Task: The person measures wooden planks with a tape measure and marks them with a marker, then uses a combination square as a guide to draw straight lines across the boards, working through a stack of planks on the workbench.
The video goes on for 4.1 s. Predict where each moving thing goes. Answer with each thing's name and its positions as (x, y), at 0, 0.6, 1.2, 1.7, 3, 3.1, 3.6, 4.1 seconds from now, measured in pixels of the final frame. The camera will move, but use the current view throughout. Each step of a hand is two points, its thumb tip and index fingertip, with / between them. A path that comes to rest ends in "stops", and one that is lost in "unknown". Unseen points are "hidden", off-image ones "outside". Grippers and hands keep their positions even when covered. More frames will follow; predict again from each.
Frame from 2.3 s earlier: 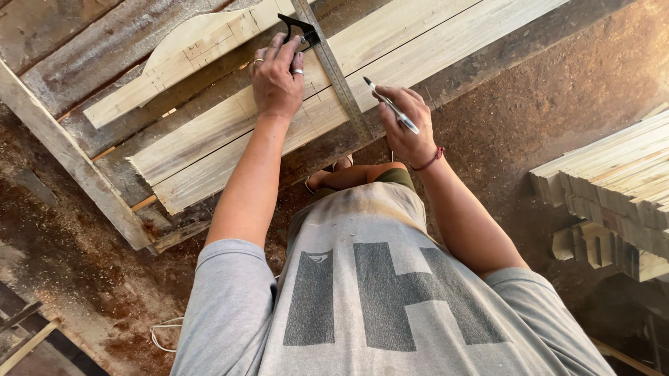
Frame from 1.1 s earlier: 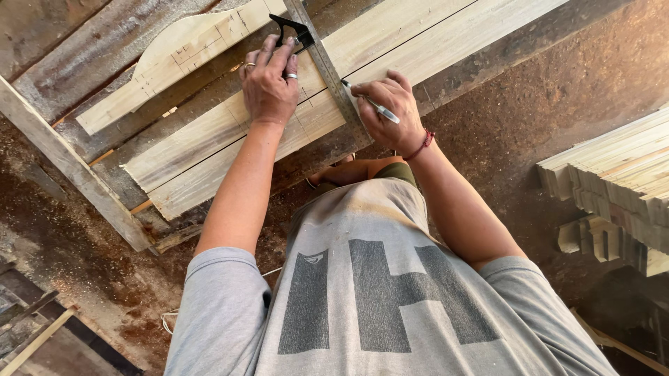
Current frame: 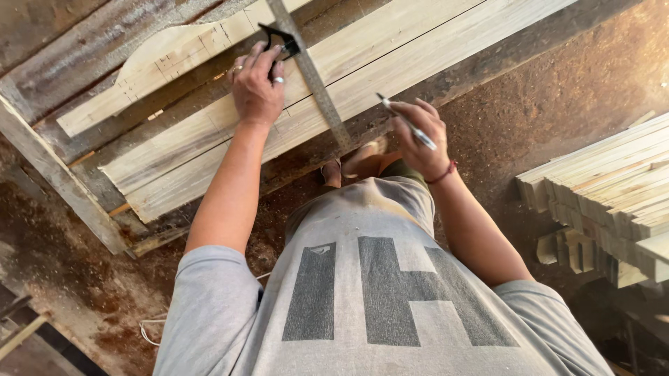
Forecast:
combination square with black head and steel rule: (305, 65) (347, 47) (348, 49) (348, 52) (344, 50) (344, 49) (367, 35) (365, 35)
white marker pen with black tip: (407, 122) (416, 84) (401, 83) (399, 86) (413, 88) (422, 86) (433, 75) (421, 71)
left hand: (282, 61)/(279, 47) (319, 41)/(316, 26) (320, 42)/(318, 27) (320, 43)/(317, 29) (316, 38)/(312, 26) (315, 38)/(312, 26) (339, 24)/(337, 10) (340, 25)/(335, 13)
right hand: (396, 117)/(389, 108) (408, 89)/(400, 74) (392, 86)/(385, 71) (389, 89)/(383, 72) (405, 84)/(396, 78) (414, 84)/(406, 75) (424, 76)/(417, 62) (411, 70)/(403, 60)

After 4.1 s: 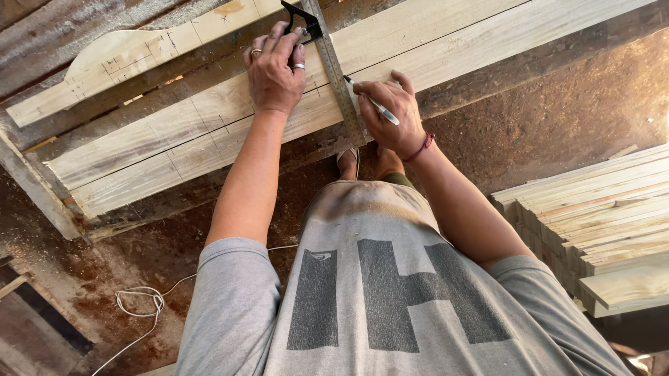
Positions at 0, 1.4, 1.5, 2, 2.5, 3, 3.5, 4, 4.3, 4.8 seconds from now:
combination square with black head and steel rule: (327, 55) (354, 45) (369, 32) (377, 34) (375, 33) (374, 34) (376, 33) (384, 19) (388, 14) outside
white marker pen with black tip: (372, 101) (438, 101) (449, 91) (433, 74) (425, 74) (425, 78) (431, 81) (478, 91) (516, 144) (604, 146)
left hand: (301, 44)/(297, 31) (326, 28)/(324, 12) (343, 20)/(341, 4) (348, 18)/(347, 3) (348, 21)/(346, 6) (347, 20)/(346, 6) (351, 17)/outside outside outside outside
right hand: (363, 100)/(355, 88) (429, 96)/(423, 85) (439, 89)/(434, 76) (423, 73)/(416, 59) (417, 74)/(410, 62) (417, 75)/(409, 65) (419, 77)/(410, 70) (465, 89)/(461, 79) (504, 134)/(502, 124) (599, 136)/(604, 124)

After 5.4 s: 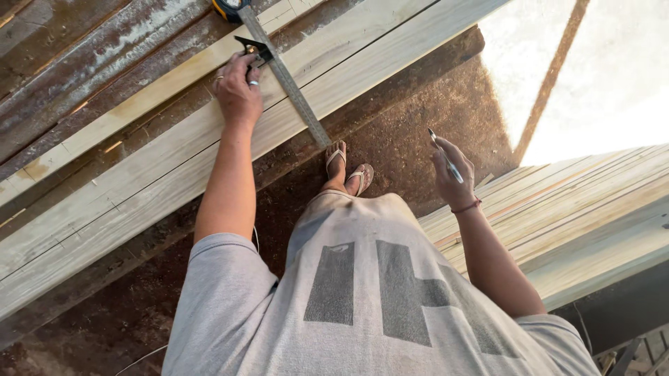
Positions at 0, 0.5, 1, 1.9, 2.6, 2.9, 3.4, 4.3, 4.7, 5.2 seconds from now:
combination square with black head and steel rule: (281, 73) (294, 72) (291, 75) (293, 76) (295, 75) (296, 75) (294, 75) (291, 75) (331, 49) (327, 54)
white marker pen with black tip: (446, 157) (410, 125) (364, 91) (357, 94) (322, 77) (325, 84) (340, 98) (388, 133) (418, 110) (393, 74)
left hand: (258, 64)/(254, 48) (268, 66)/(263, 52) (267, 69)/(261, 54) (266, 68)/(262, 56) (269, 68)/(264, 56) (270, 69)/(266, 58) (270, 67)/(265, 56) (269, 70)/(265, 57) (306, 42)/(301, 29) (303, 50)/(299, 37)
right hand: (436, 153)/(437, 140) (394, 121)/(392, 111) (357, 97)/(348, 82) (349, 99)/(342, 78) (312, 77)/(305, 66) (315, 84)/(308, 75) (329, 96)/(339, 111) (374, 132)/(369, 125) (400, 106)/(394, 98) (382, 75)/(374, 61)

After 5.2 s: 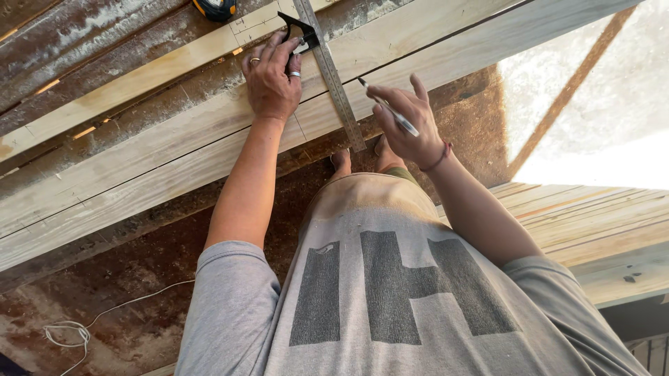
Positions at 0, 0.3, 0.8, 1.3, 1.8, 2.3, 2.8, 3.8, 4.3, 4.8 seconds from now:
combination square with black head and steel rule: (325, 63) (325, 64) (327, 62) (319, 57) (321, 56) (325, 53) (278, 78) (306, 56) stops
white marker pen with black tip: (389, 108) (359, 68) (357, 71) (342, 58) (364, 100) (378, 35) (397, 66) (348, 92) (351, 92) (353, 95)
left hand: (298, 55)/(296, 40) (299, 53)/(296, 39) (298, 55)/(295, 37) (291, 47)/(288, 31) (295, 48)/(293, 26) (297, 44)/(294, 28) (251, 69)/(248, 52) (276, 46)/(274, 35) (280, 44)/(276, 33) (282, 45)/(278, 32)
right hand: (377, 107)/(371, 90) (348, 68)/(341, 50) (340, 70)/(336, 48) (332, 63)/(328, 40) (357, 112)/(363, 113) (360, 33)/(355, 14) (383, 68)/(385, 44) (339, 92)/(330, 77) (340, 89)/(332, 76) (345, 91)/(338, 84)

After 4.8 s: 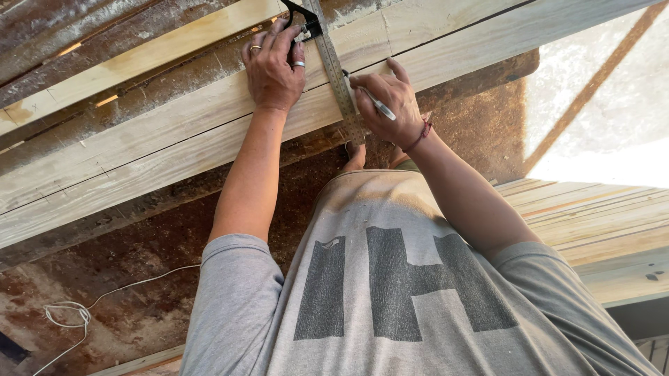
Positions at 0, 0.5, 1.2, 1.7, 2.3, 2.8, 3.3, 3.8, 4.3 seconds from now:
combination square with black head and steel rule: (327, 52) (325, 54) (319, 51) (331, 49) (329, 54) (330, 54) (328, 54) (339, 44) (329, 40)
white marker pen with black tip: (370, 96) (373, 105) (407, 114) (391, 104) (375, 103) (375, 102) (374, 107) (420, 98) (393, 82)
left hand: (300, 42)/(297, 29) (298, 42)/(295, 29) (290, 37)/(290, 24) (304, 37)/(301, 20) (303, 42)/(300, 27) (304, 43)/(300, 27) (303, 42)/(300, 26) (311, 29)/(309, 16) (301, 23)/(300, 5)
right hand: (362, 92)/(355, 85) (364, 99)/(356, 96) (395, 107)/(388, 97) (381, 99)/(376, 87) (366, 102)/(359, 87) (366, 100)/(358, 88) (367, 104)/(360, 96) (408, 94)/(402, 83) (380, 82)/(373, 67)

